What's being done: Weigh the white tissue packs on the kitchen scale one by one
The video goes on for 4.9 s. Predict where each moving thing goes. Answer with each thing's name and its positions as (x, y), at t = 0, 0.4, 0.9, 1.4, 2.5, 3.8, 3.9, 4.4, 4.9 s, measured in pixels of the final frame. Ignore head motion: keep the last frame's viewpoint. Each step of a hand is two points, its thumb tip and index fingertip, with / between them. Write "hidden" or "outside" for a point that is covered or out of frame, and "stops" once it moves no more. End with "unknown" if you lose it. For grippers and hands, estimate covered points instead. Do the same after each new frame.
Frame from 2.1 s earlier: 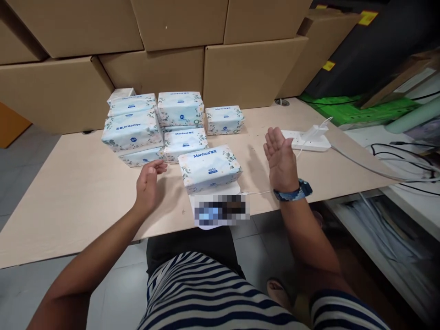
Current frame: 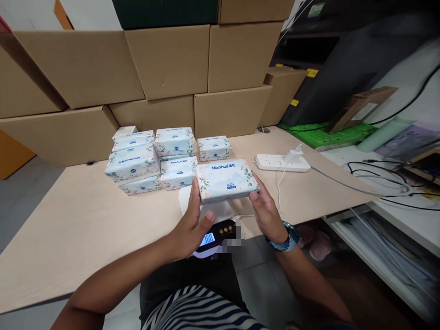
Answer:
white floral tissue pack: (226, 180) (237, 170) (236, 161) (221, 159) (216, 160) stops
white floral tissue pack: (179, 172) (179, 172) (179, 172) (179, 172) (179, 172) (188, 165) (195, 173) (205, 191) (205, 191)
left hand: (211, 212)/(194, 176) (219, 194)/(208, 164) (216, 163)/(213, 155) (227, 160)/(209, 148) (161, 212)/(163, 195) (169, 194)/(166, 175) (172, 213)/(169, 188) (141, 205)/(154, 191) (137, 207)/(154, 191)
right hand: (250, 191)/(249, 169) (259, 181)/(263, 160) (249, 164)/(254, 148) (225, 168)/(233, 151) (200, 195)/(201, 176) (207, 179)/(206, 159) (221, 194)/(217, 169) (254, 195)/(248, 179) (258, 193)/(250, 177)

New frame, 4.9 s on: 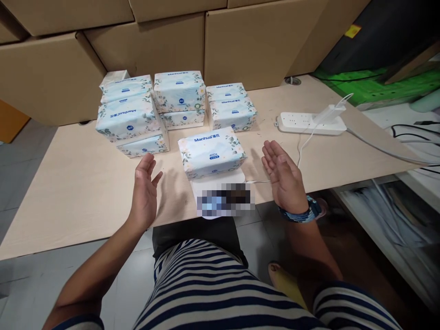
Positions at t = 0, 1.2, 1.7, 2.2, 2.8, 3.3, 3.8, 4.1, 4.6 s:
white floral tissue pack: (212, 153) (220, 135) (236, 65) (223, 67) (222, 75) stops
white floral tissue pack: (128, 120) (128, 120) (128, 120) (128, 120) (128, 120) (128, 120) (127, 116) (210, 148) (214, 150)
left hand: (133, 169)/(153, 152) (201, 153)/(193, 127) (229, 44)/(213, 53) (271, 78)/(236, 56) (144, 163)/(136, 146) (40, 136)/(56, 129) (69, 142)/(96, 112) (178, 183)/(179, 151) (156, 178)/(167, 165)
right hand: (279, 154)/(268, 137) (247, 150)/(249, 120) (254, 47)/(260, 48) unknown

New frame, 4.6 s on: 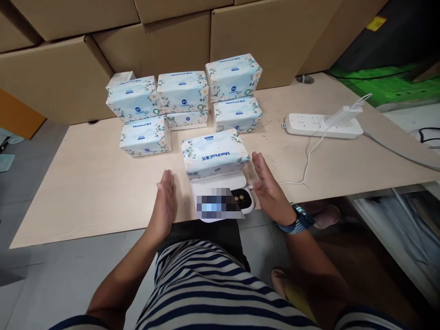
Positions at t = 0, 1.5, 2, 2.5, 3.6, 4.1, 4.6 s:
white floral tissue pack: (214, 153) (214, 153) (250, 82) (237, 97) (241, 95) stops
white floral tissue pack: (145, 137) (145, 137) (145, 137) (145, 137) (145, 137) (145, 137) (133, 142)
left hand: (155, 180)/(168, 166) (168, 156)/(175, 141) (218, 89)/(215, 75) (193, 126)/(198, 112) unknown
right hand: (251, 184)/(258, 152) (235, 172)/(250, 143) (268, 77)/(270, 79) (245, 95)/(277, 79) (156, 140)/(172, 117) (158, 132)/(177, 116) (146, 143)/(161, 116)

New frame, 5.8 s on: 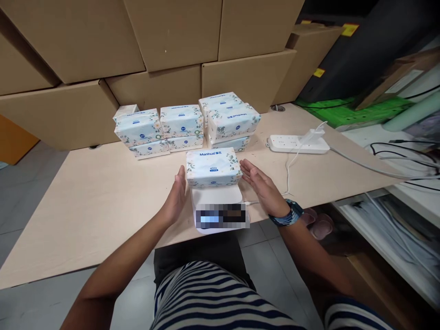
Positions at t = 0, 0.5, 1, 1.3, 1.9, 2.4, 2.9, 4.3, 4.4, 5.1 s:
white floral tissue pack: (213, 168) (217, 172) (217, 173) (218, 174) (217, 177) (252, 156) (245, 153) (234, 154) stops
white digital kitchen scale: (218, 200) (218, 200) (218, 200) (218, 200) (218, 200) (218, 200) (218, 200) (221, 210) stops
right hand: (251, 167)/(241, 157) (248, 174)/(234, 165) (248, 178)/(232, 171) (249, 181)/(236, 170) (240, 191)/(240, 163) (271, 151)/(272, 143) (253, 156)/(262, 147) (236, 194)/(240, 179) (237, 194)/(239, 179) (238, 192)/(236, 183)

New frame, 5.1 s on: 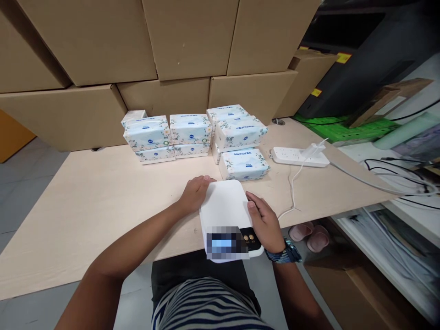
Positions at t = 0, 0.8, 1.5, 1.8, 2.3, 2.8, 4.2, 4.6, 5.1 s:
white floral tissue pack: (244, 164) (244, 164) (244, 164) (244, 164) (244, 164) (244, 164) (235, 152) stops
white digital kitchen scale: (229, 219) (223, 218) (224, 212) (224, 212) (222, 215) (223, 213) stops
left hand: (207, 174)/(217, 185) (203, 171)/(211, 182) (200, 170)/(208, 179) (200, 170)/(207, 179) (199, 171)/(207, 179) (200, 171)/(207, 180) (203, 170)/(209, 180) stops
right hand: (247, 202)/(243, 192) (241, 199)/(233, 190) (243, 195)/(234, 188) (244, 183)/(245, 171) (224, 164)/(229, 176) (234, 161)/(237, 174) (248, 152)/(251, 150) (249, 152)/(253, 143) (243, 157)/(238, 155)

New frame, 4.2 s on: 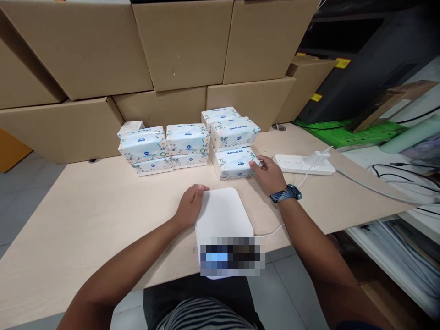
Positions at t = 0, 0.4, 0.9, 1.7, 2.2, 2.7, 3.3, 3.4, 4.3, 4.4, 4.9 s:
white floral tissue pack: (188, 138) (188, 138) (188, 138) (188, 138) (188, 138) (188, 138) (188, 138) (188, 138) (189, 163) (198, 176) (202, 185)
white digital kitchen scale: (226, 231) (226, 231) (226, 229) (226, 232) (220, 228) (210, 216) (204, 218) (206, 219) (207, 222) stops
left hand: (202, 183)/(210, 192) (204, 185)/(210, 192) (204, 185)/(209, 192) (208, 191)/(210, 194) (204, 187)/(199, 193) (211, 193)/(208, 184) (211, 196)/(208, 184) (212, 197)/(210, 186) (196, 186)/(167, 144) (200, 195)/(175, 158) (201, 205)/(180, 171)
right hand: (250, 161)/(253, 159) (251, 162)/(255, 152) (245, 168)/(239, 165) (245, 168)/(242, 166) (245, 168)/(242, 166) (246, 169)/(244, 166) (238, 164)/(243, 149) (215, 161)/(214, 143) (195, 186)/(181, 149) (199, 200)/(186, 167) (206, 196)/(200, 166)

